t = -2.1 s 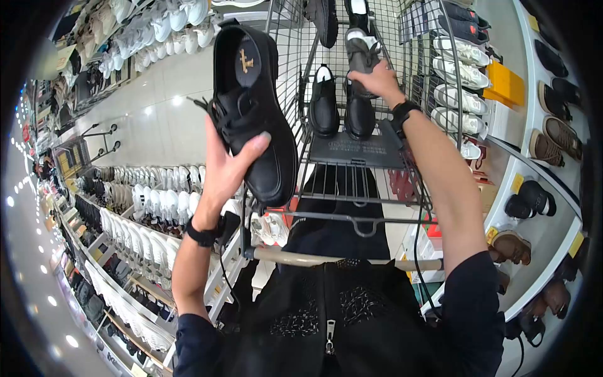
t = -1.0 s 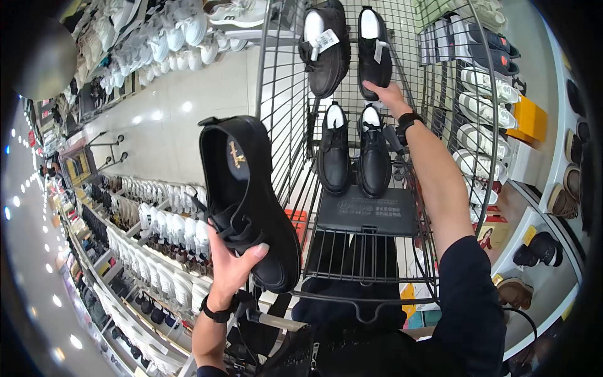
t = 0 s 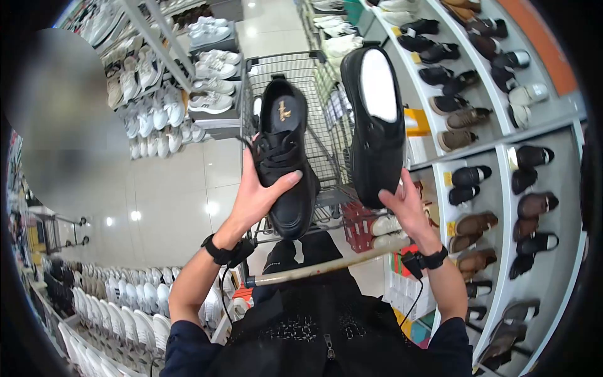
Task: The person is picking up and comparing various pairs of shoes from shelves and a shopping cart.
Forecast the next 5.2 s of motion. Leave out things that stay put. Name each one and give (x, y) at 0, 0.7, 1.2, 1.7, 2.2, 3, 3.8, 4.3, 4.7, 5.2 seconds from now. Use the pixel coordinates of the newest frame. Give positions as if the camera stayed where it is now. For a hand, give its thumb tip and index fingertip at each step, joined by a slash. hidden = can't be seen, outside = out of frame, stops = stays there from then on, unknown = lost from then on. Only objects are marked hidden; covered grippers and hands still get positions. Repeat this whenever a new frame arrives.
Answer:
black leather shoe with gold insole logo: (285, 156) (455, 279) (467, 310) (515, 285) (538, 274) (534, 270) (533, 277) (533, 270) (534, 272) (532, 279)
black leather shoe with white stuffing: (377, 124) (467, 298) (472, 326) (500, 311) (502, 305) (506, 300) (505, 303) (511, 292) stops
left hand: (303, 175)/(271, 134) (455, 319)/(472, 273) (473, 331)/(479, 309) (513, 306)/(524, 277) (540, 287)/(543, 261) (534, 284)/(539, 261) (542, 285)/(548, 271) (543, 278)/(552, 258) (543, 286)/(550, 261) (528, 290)/(527, 287)
right hand: (379, 199)/(389, 168) (442, 329)/(472, 307) (460, 345)/(475, 332) (500, 325)/(499, 316) (511, 312)/(505, 305) (507, 301)/(510, 305) (505, 305)/(512, 308) (513, 292)/(518, 299) (510, 295)/(516, 302) (504, 311)/(510, 311)

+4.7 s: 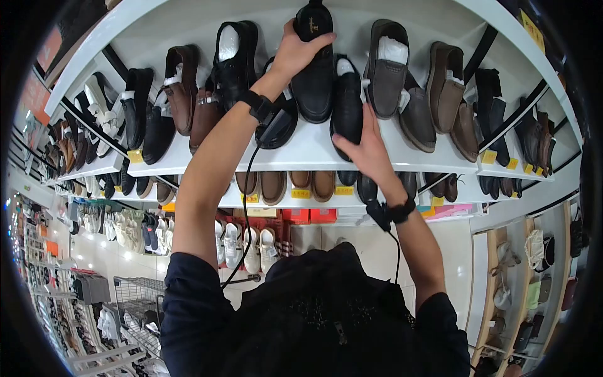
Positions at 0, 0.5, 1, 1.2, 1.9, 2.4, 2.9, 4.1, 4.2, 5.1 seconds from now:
black leather shoe with gold insole logo: (313, 64) (313, 77) (313, 77) (313, 77) hidden hidden hidden hidden hidden hidden
dark brown lace-up shoe with price tag: (160, 324) (160, 324) (160, 324) (160, 324) (160, 324) (160, 324) (163, 325) (152, 303) (157, 298) (147, 303)
dark brown lace-up shoe without tag: hidden hidden hidden hidden hidden hidden (155, 319) (154, 321) (154, 320) (142, 325)
left hand: (334, 38)/(298, 21) (262, 154)/(270, 145) (225, 326)/(230, 320) (216, 346)/(219, 339) outside (115, 337)/(116, 335) (174, 331)/(178, 333) (166, 322)/(172, 323) (165, 319)/(171, 321) (146, 323)/(154, 325)
right hand: (336, 136)/(369, 105) (360, 161)/(373, 135) (354, 244)/(348, 242) (308, 278)/(303, 277) (146, 357)/(147, 354) (142, 335)/(145, 332) (173, 323)/(174, 319) (152, 305)/(157, 300) (156, 302)/(162, 297) (143, 304)/(151, 304)

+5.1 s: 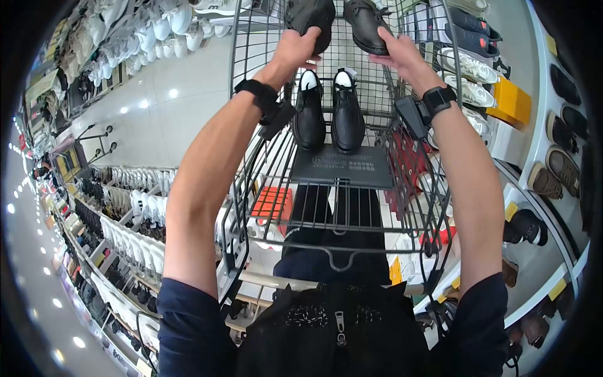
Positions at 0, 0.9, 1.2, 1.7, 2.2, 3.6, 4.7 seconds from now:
dark brown lace-up shoe with price tag: (367, 23) (479, 313) (445, 361) (409, 367) (391, 356) (399, 362) (418, 376)
dark brown lace-up shoe without tag: (310, 19) outside outside (399, 370) (386, 355) (402, 370) outside
left hand: (320, 31)/(317, 45) outside/(395, 331) outside/(387, 340) outside/(399, 357) (370, 361)/(384, 341) (388, 372)/(405, 363) (406, 370)/(428, 375)
right hand: (375, 28)/(373, 42) (426, 349)/(457, 313) (402, 375)/(432, 357) (383, 376)/(403, 361) (376, 365)/(392, 350) (387, 367)/(402, 359) (406, 371)/outside

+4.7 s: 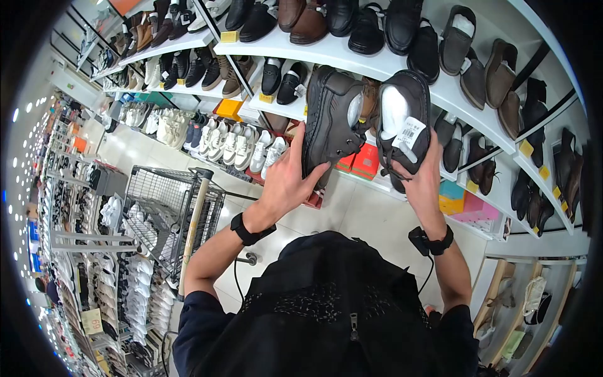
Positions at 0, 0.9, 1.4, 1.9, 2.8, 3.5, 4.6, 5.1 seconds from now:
dark brown lace-up shoe with price tag: (403, 127) (365, 122) (331, 162) (328, 188) (377, 205) (434, 202) (441, 133) (433, 136)
dark brown lace-up shoe without tag: (330, 121) (289, 146) (291, 167) (290, 183) (332, 190) (400, 190) (395, 134) (393, 152)
left hand: (325, 168)/(298, 123) (286, 177)/(268, 144) (278, 204)/(270, 167) (302, 226)/(297, 190) (350, 235)/(341, 202) (408, 217)/(392, 185) (392, 129)/(397, 132) (394, 172)/(389, 157)
right hand: (401, 162)/(435, 127) (388, 167)/(391, 119) (341, 203)/(350, 149) (338, 232)/(354, 179) (383, 245)/(402, 197) (434, 226)/(445, 193) (450, 176)/(454, 134) (451, 177)/(439, 132)

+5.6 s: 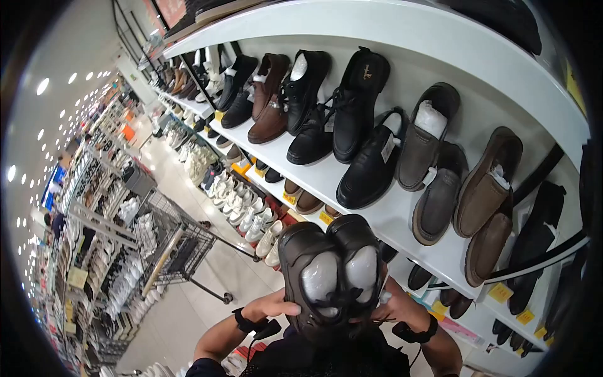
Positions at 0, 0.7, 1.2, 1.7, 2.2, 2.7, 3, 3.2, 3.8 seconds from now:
dark brown lace-up shoe with price tag: (359, 271) (294, 252) (207, 219) (162, 208) (131, 229) (132, 250) (137, 246) (136, 243) (132, 230)
dark brown lace-up shoe without tag: (315, 283) (262, 280) (195, 242) (156, 233) (124, 257) (114, 261) (122, 260) (122, 258) (122, 246)
metal wire shopping cart: (174, 240) (174, 240) (174, 240) (174, 240) (174, 240) (178, 233) (182, 231) (183, 228) (176, 218)
left hand: (296, 308)/(318, 281) (245, 293)/(274, 275) (178, 251)/(209, 247) (139, 237)/(164, 227) (118, 254)/(132, 237) (115, 259)/(125, 247) (114, 270)/(124, 256) (110, 264)/(119, 249) (112, 253)/(117, 238)
right hand: (355, 320)/(363, 258) (308, 293)/(320, 241) (207, 257)/(232, 216) (164, 232)/(178, 200) (128, 225)/(129, 211) (160, 252)/(170, 248) (161, 255)/(172, 250) (158, 251)/(169, 246) (154, 236)/(162, 232)

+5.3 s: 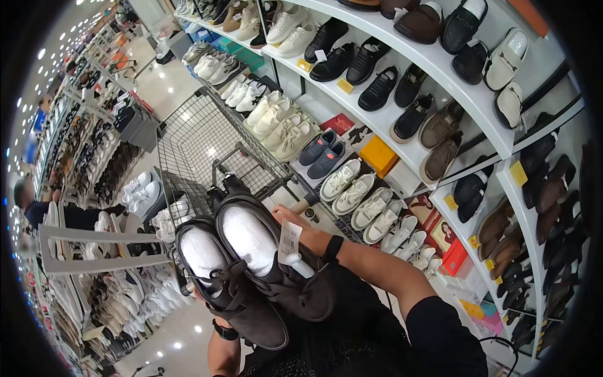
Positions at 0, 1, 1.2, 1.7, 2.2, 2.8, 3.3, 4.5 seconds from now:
dark brown lace-up shoe with price tag: hidden (273, 242) (303, 258) (375, 286) (439, 286) (467, 288) (481, 296) (389, 282)
dark brown lace-up shoe without tag: hidden (224, 252) (249, 255) (321, 274) (388, 280) (418, 278) (441, 277) (330, 309)
metal wire shopping cart: (221, 170) (219, 171) (211, 181) stops
right hand: (276, 231)/(270, 228) (309, 230)/(294, 217) (340, 271)/(327, 246) (362, 325)/(403, 271) (426, 327)/(458, 269) (450, 327)/(481, 278) (462, 331)/(495, 284) (390, 317)/(408, 258)

